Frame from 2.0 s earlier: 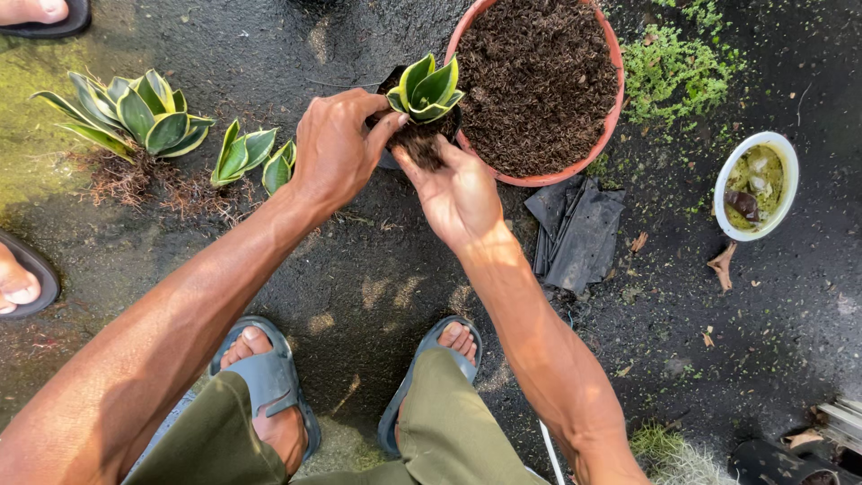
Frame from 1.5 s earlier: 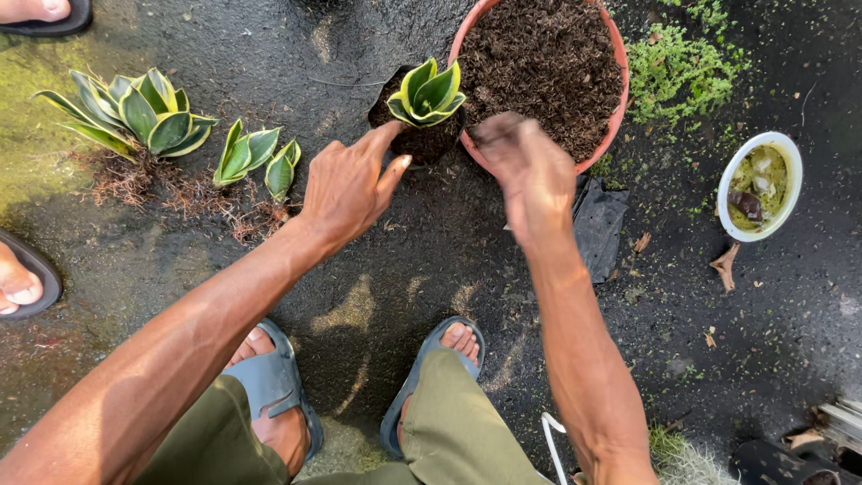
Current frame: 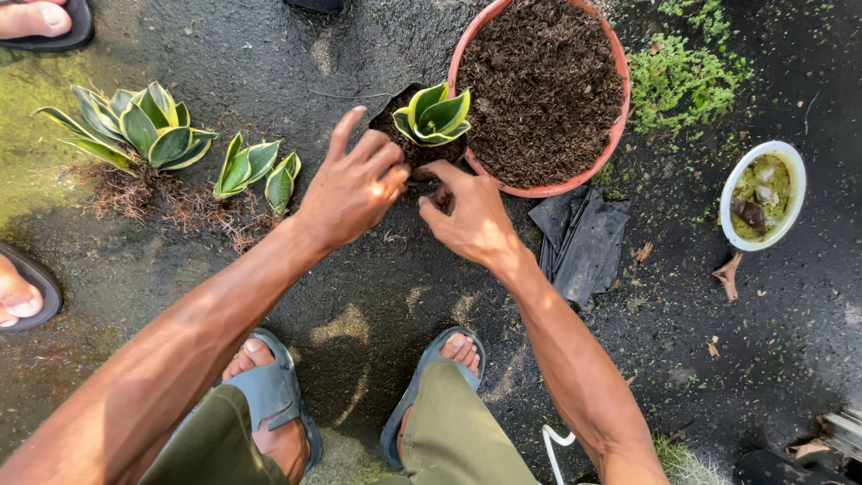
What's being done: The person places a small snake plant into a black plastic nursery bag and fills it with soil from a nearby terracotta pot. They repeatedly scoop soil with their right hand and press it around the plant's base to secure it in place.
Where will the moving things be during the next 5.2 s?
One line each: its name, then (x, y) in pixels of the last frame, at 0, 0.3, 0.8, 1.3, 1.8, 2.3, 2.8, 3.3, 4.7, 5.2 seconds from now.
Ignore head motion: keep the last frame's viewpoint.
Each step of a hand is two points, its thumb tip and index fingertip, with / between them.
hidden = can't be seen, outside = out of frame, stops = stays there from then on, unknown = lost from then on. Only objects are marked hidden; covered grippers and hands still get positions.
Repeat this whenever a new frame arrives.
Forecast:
left hand: (400, 183)/(397, 174) (409, 189)/(388, 164) (430, 172)/(396, 106) (412, 203)/(396, 144) (419, 193)/(396, 146) (424, 211)/(399, 156) (437, 173)/(424, 119) (439, 174)/(427, 131) (432, 188)/(408, 124) (440, 183)/(430, 128)
right hand: (423, 201)/(424, 171) (440, 172)/(450, 161) (454, 140)/(456, 115) (443, 177)/(448, 158) (477, 158)/(489, 137) (503, 134)/(526, 105) (544, 127)/(536, 120) (549, 103)/(538, 83) (500, 81)/(497, 68) (518, 104)/(532, 68)

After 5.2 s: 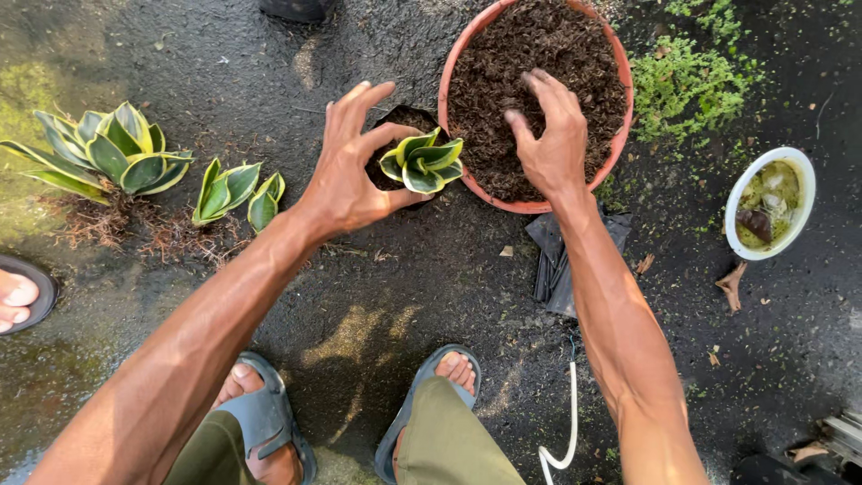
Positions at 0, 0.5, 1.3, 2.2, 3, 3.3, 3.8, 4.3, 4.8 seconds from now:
black nursery bag with small snake plant: (412, 156) (410, 155) (407, 154) (410, 157) (402, 157) (404, 155) (400, 158) (393, 157) (393, 157)
left hand: (428, 204)/(416, 145) (422, 207)/(406, 152) (417, 190)/(413, 148) (419, 197)/(412, 148) (372, 170)/(365, 115) (376, 136)/(343, 140) (359, 152)/(330, 172) (361, 165)/(336, 167) (384, 218)/(367, 208)
right hand: (508, 116)/(523, 79) (484, 170)/(482, 132) (451, 143)/(436, 132) (442, 143)/(436, 123) (500, 151)/(519, 159) (451, 173)/(458, 181) (459, 143)/(467, 165) (469, 153)/(465, 158) (590, 173)/(605, 187)

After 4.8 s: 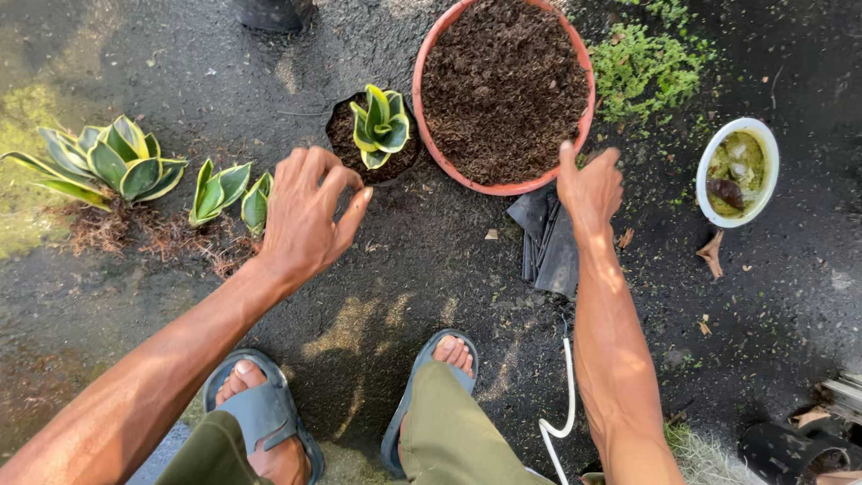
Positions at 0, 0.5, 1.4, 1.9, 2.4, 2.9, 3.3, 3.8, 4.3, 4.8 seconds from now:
left hand: (371, 195)/(353, 186) (390, 231)/(387, 204) (422, 230)/(411, 169) (441, 226)/(407, 149) (435, 229)/(421, 159) (440, 221)/(422, 153) (432, 227)/(411, 157) (390, 200)/(386, 159) (360, 174)/(374, 145) (384, 206)/(378, 155)
right hand: (564, 150)/(581, 163) (541, 165)/(533, 169) (463, 145)/(483, 112) (524, 111)/(515, 112) (489, 123)/(517, 96) (532, 98)/(520, 109) (548, 121)/(528, 108) (473, 146)/(457, 143) (418, 157)/(397, 149) (433, 135)/(400, 133)

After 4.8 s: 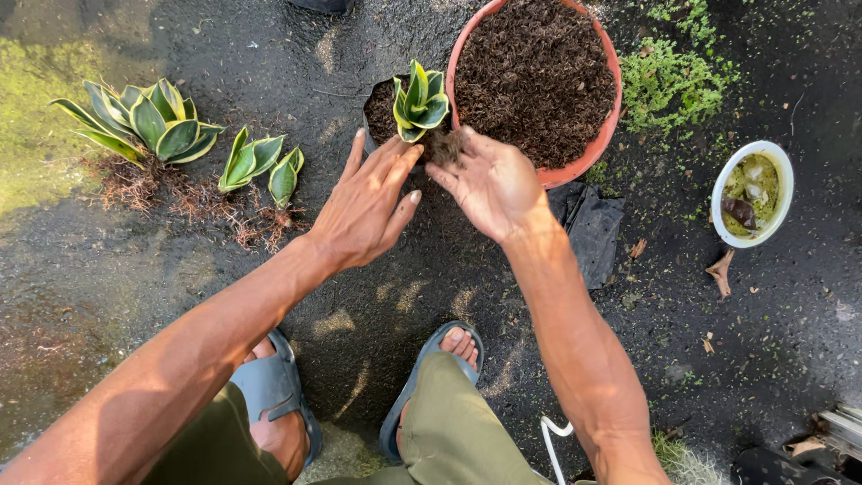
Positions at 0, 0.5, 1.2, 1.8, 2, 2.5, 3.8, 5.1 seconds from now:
left hand: (417, 194)/(416, 143) (404, 190)/(400, 155) (409, 180)/(411, 156) (417, 198)/(413, 169) (433, 204)/(426, 154) (444, 217)/(438, 147) (388, 155)/(404, 145) (423, 193)/(407, 156)
right hand: (472, 128)/(440, 124) (520, 122)/(513, 105) (445, 174)/(432, 148) (446, 165)/(440, 154) (503, 128)/(509, 105) (515, 136)/(520, 131) (442, 155)/(420, 150) (507, 141)/(514, 140)

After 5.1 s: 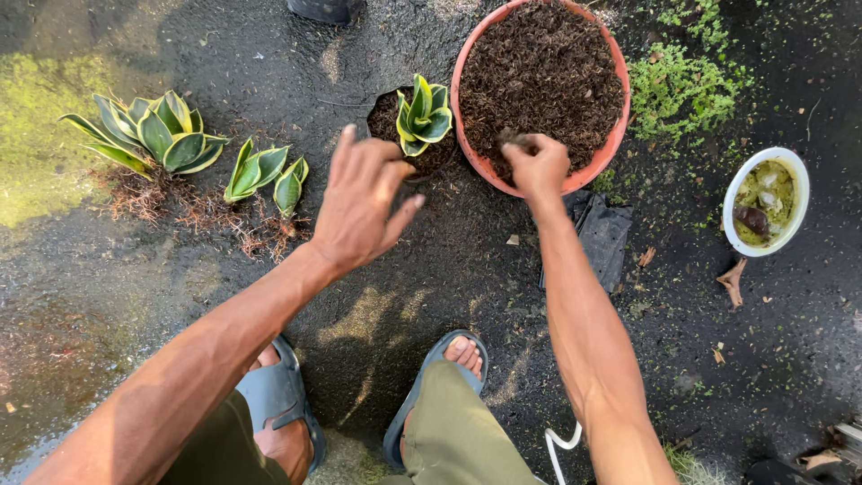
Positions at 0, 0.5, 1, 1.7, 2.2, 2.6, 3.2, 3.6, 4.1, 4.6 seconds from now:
left hand: (422, 201)/(406, 164) (433, 168)/(415, 102) (423, 169)/(417, 120) (420, 156)/(419, 91) (421, 153)/(417, 111) (407, 168)/(396, 108) (394, 191)/(394, 153) (386, 186)/(390, 179) (408, 195)/(391, 177) (369, 105)/(357, 114)
right hand: (508, 146)/(515, 145) (502, 143)/(490, 132) (451, 108)/(433, 85) (453, 115)/(449, 93) (479, 127)/(488, 113) (442, 169)/(442, 132) (433, 190)/(428, 166) (426, 197)/(420, 167) (454, 140)/(462, 135) (451, 157)/(448, 166)

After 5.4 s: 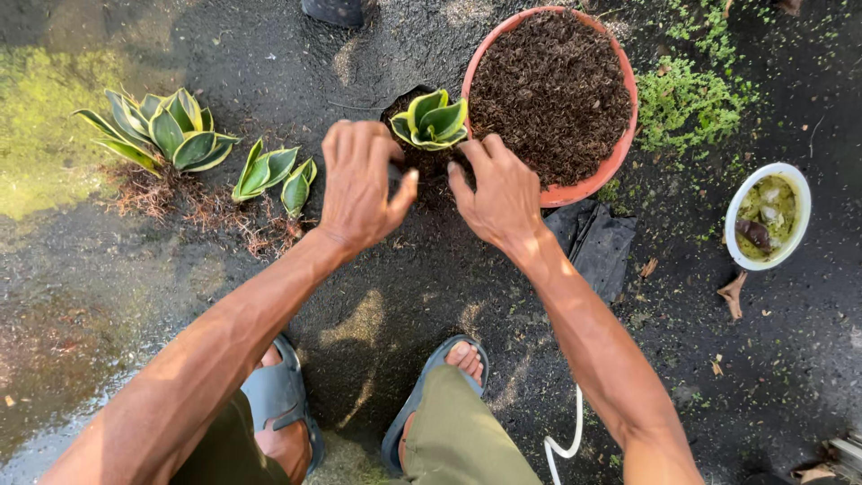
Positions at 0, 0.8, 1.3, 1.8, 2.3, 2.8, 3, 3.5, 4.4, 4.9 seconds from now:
left hand: (410, 175)/(392, 151) (408, 102)/(385, 76) (383, 151)/(364, 163) (387, 171)/(365, 194) (384, 184)/(388, 154) (375, 155)/(381, 143) (390, 202)/(393, 173) (396, 190)/(391, 190) (438, 207)/(431, 167) (456, 212)/(434, 147)
right hand: (456, 166)/(464, 148) (464, 148)/(479, 161) (474, 98)/(484, 106) (471, 135)/(477, 147) (446, 198)/(440, 173) (403, 210)/(403, 177) (423, 208)/(416, 171) (431, 207)/(427, 170) (507, 137)/(508, 129) (502, 167)/(507, 145)

